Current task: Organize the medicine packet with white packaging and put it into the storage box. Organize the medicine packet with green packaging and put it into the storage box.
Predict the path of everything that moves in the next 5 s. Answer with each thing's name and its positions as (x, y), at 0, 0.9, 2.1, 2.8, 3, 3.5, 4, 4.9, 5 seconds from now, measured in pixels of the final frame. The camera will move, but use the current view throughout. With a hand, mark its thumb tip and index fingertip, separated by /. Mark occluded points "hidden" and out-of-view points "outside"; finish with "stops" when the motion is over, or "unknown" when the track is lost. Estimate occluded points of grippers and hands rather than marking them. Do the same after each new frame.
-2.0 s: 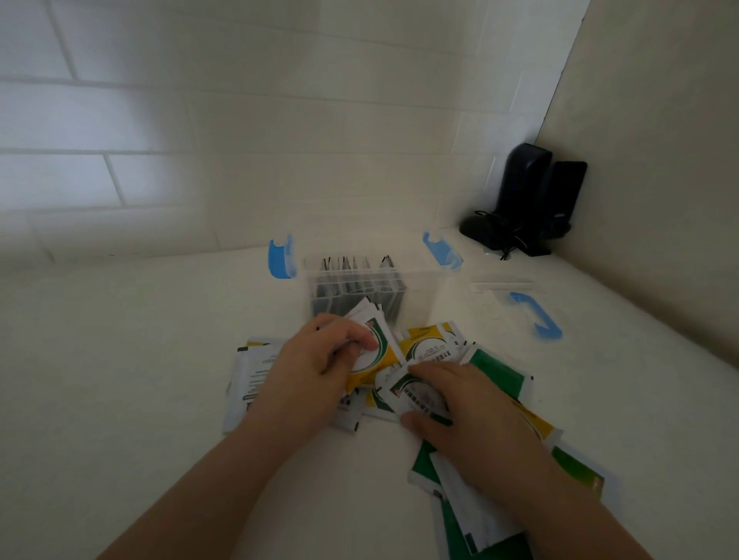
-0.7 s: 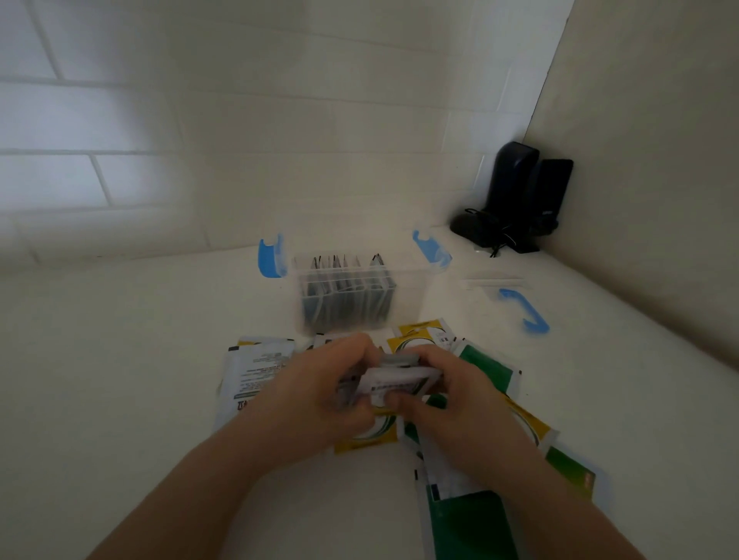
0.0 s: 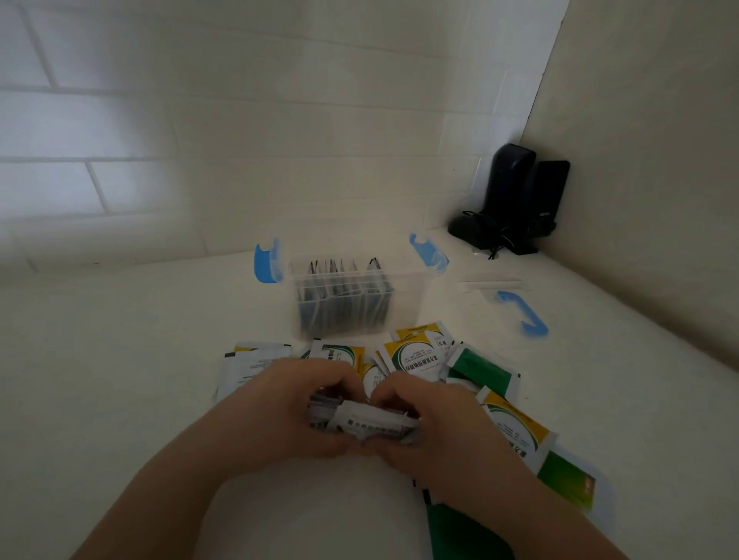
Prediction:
stack of white and yellow medicine packets: (364, 419) (359, 424) (398, 247) (383, 273) stops
white and yellow medicine packet: (374, 423) (355, 429) hidden hidden hidden hidden hidden hidden hidden
green medicine packet with white border: hidden hidden hidden hidden hidden (454, 463) (381, 378) (361, 394) (356, 398)
green medicine packet with white border: (568, 481) (568, 481) (568, 481) (568, 481) (568, 481) (568, 481) (568, 481) (484, 464) (484, 453)
left hand: (365, 454)/(366, 419) (361, 449)/(357, 405) (388, 253)/(403, 243) (370, 223)/(402, 227) (378, 214)/(407, 211) (448, 470)/(451, 424) (379, 384)/(373, 368) (369, 374)/(374, 364) (364, 377)/(368, 363)
right hand: (356, 439)/(360, 405) (356, 437)/(360, 399) (398, 261)/(401, 240) (395, 241)/(392, 241) (394, 237)/(386, 237) (441, 532)/(403, 417) (461, 422)/(454, 379) (443, 399)/(444, 366) (449, 383)/(447, 360)

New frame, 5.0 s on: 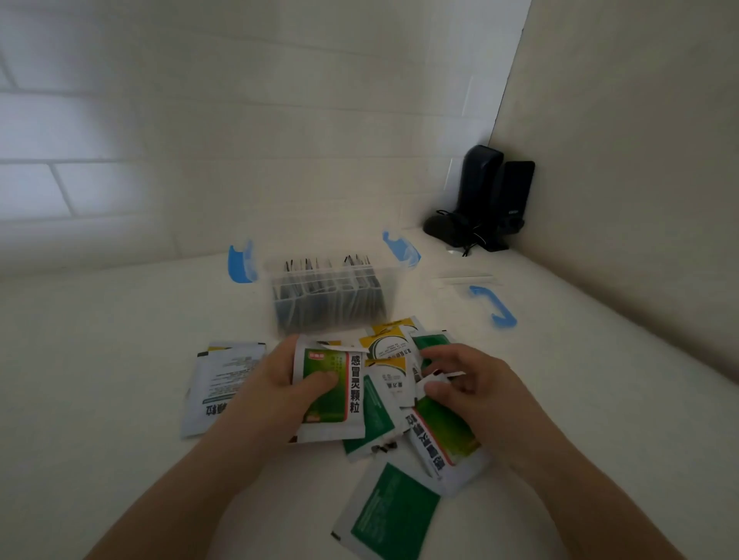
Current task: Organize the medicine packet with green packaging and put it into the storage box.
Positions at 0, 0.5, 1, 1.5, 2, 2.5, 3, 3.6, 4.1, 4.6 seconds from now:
green medicine packet with white border: (329, 390) (329, 404) (331, 385) (328, 376) (325, 338) (354, 331) (295, 218) (292, 245) stops
green medicine packet with white border: (448, 434) (435, 354) (366, 413) (377, 353) (377, 354) (358, 332) (297, 218) (293, 248) stops
stack of white and yellow medicine packets: (313, 357) (313, 357) (313, 357) (313, 357) (313, 357) (313, 357) (313, 357) (313, 357) (314, 361) (332, 359)
left hand: (337, 371)/(340, 355) (332, 348)/(334, 366) (329, 340)/(341, 372) (308, 341)/(324, 344) (356, 356)/(341, 323) (349, 316)/(345, 302) (279, 199)/(294, 195) (287, 284)/(303, 281) (322, 348)/(308, 326) (327, 362)/(332, 323)
right hand: (419, 373)/(416, 351) (469, 346)/(459, 315) (399, 369)/(388, 351) (411, 369)/(398, 359) (356, 404)/(358, 392) (370, 342)/(372, 304) (304, 224)/(310, 214) (344, 282)/(335, 275) (363, 435)/(356, 377) (353, 439)/(338, 374)

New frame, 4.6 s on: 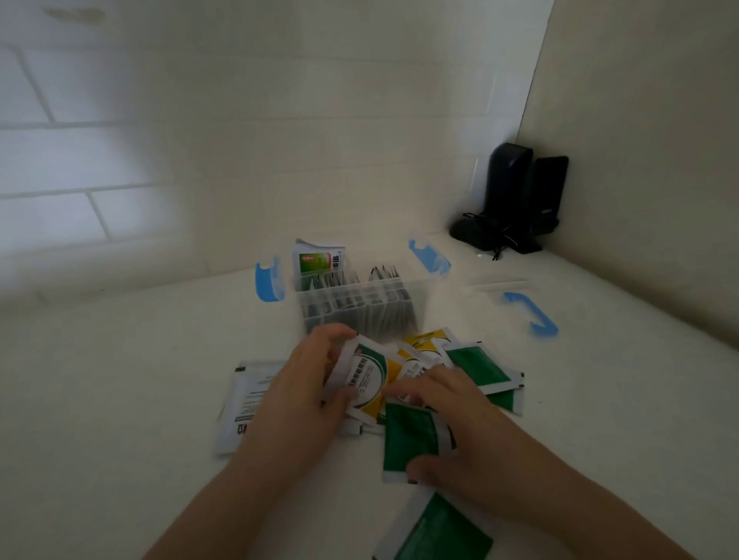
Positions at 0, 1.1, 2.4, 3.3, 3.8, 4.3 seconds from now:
stack of white and yellow medicine packets: (365, 378) (374, 401) (364, 391) (389, 413) (390, 397) (385, 274)
left hand: (360, 381)/(364, 341) (369, 377)/(375, 375) (353, 368)/(379, 376) (395, 417)/(414, 357) (390, 379)/(385, 388) (360, 271)/(373, 281)
right hand: (391, 465)/(374, 396) (434, 400)/(425, 407) (406, 427)/(379, 416) (382, 427)/(384, 415) (388, 409)/(397, 383) (368, 277)/(360, 275)

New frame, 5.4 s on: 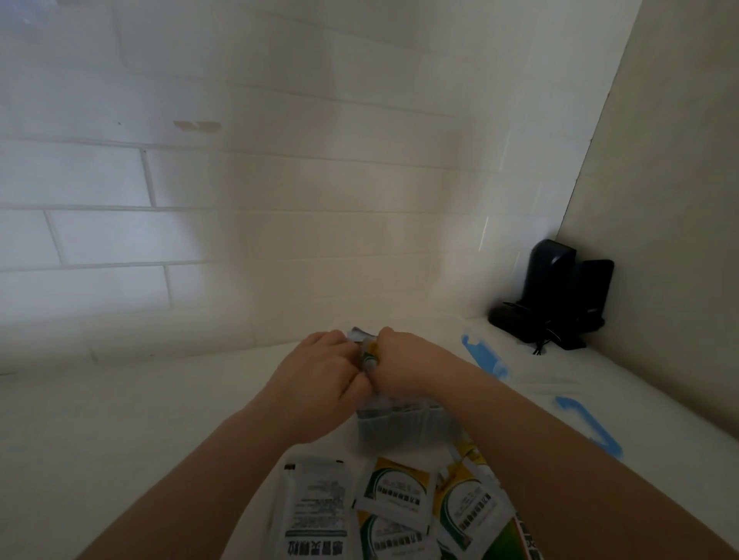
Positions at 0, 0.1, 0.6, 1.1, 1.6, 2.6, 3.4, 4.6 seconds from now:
stack of white and yellow medicine packets: (368, 352) (370, 356) (371, 361) (365, 376) stops
stack of white and yellow medicine packets: (396, 491) (396, 491) (396, 491) (396, 491) (398, 478) (403, 454) (470, 496) (402, 443)
left hand: (366, 372)/(358, 390) (364, 373)/(361, 390) (366, 365)/(355, 390) (441, 424)/(436, 432) (460, 507)/(458, 447) (409, 452)/(409, 436) (489, 512)/(492, 514) (409, 445)/(414, 417)
right hand: (360, 372)/(361, 354) (354, 379)/(362, 363) (361, 378)/(356, 362) (457, 419)/(438, 423) (477, 523)/(481, 481) outside/(399, 517) (517, 481)/(524, 490) outside/(395, 550)

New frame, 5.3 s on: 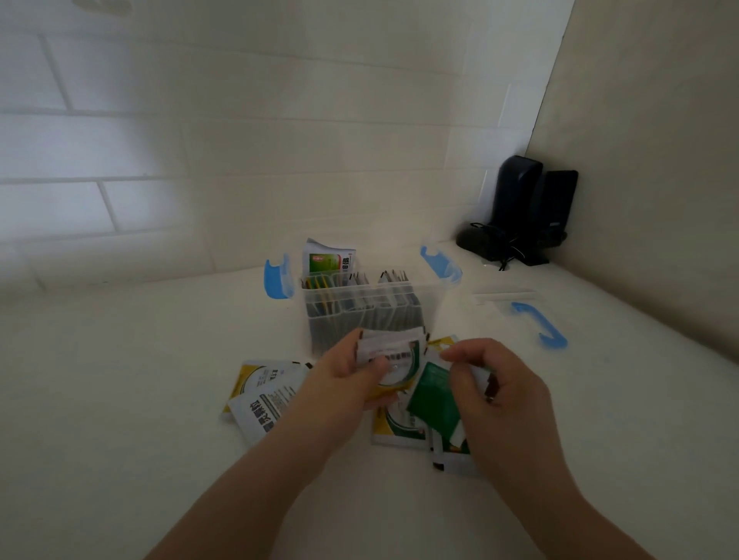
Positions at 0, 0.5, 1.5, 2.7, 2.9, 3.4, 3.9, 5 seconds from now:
stack of white and yellow medicine packets: (390, 359) (384, 359) (391, 207) (353, 278) (350, 279) stops
stack of white and yellow medicine packets: (400, 423) (400, 423) (400, 423) (400, 423) (400, 423) (400, 423) (403, 417) (354, 364)
green medicine packet with white border: (454, 451) (454, 451) (454, 451) (454, 451) (454, 451) (454, 451) (465, 412) (521, 504)
left hand: (390, 357)/(407, 343) (386, 353)/(400, 336) (375, 216)/(378, 202) (338, 268)/(323, 287) (340, 268)/(330, 284) (359, 285)/(377, 291) (415, 409)/(412, 347) (344, 346)/(365, 356)
right hand: (453, 362)/(439, 367) (411, 380)/(443, 314) (383, 215)/(380, 216) (334, 270)/(355, 281) (341, 288)/(346, 272) (403, 279)/(396, 280) (422, 441)/(422, 364) (398, 402)/(410, 375)

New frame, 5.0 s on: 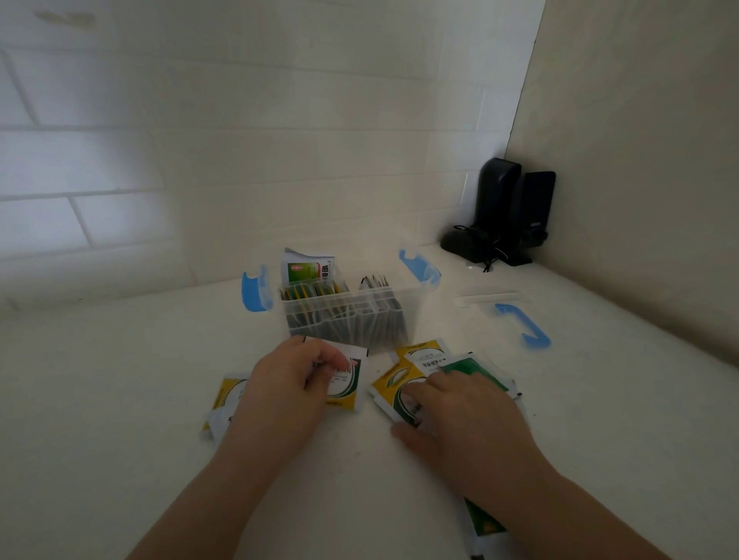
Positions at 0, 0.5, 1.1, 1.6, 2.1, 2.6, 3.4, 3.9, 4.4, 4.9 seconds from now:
stack of white and yellow medicine packets: (336, 374) (366, 412) (356, 380) (355, 382) (387, 403) (389, 397) (397, 332) (405, 218) (388, 238) (369, 265)
left hand: (325, 356)/(345, 366) (348, 334)/(381, 388) (342, 355)/(344, 350) (334, 354)/(353, 365) (383, 387)/(382, 376) (386, 392)/(405, 361) (383, 329)/(375, 334) (352, 231)/(368, 221) (351, 286)/(382, 288) (336, 277)/(366, 293)
right hand: (380, 411)/(393, 382) (409, 394)/(396, 382) (374, 431)/(380, 373) (427, 374)/(420, 380) (412, 390)/(403, 401) (391, 418)/(399, 386) (403, 384)/(416, 316) (395, 216)/(402, 213) (376, 242)/(383, 234) (365, 281)/(380, 283)

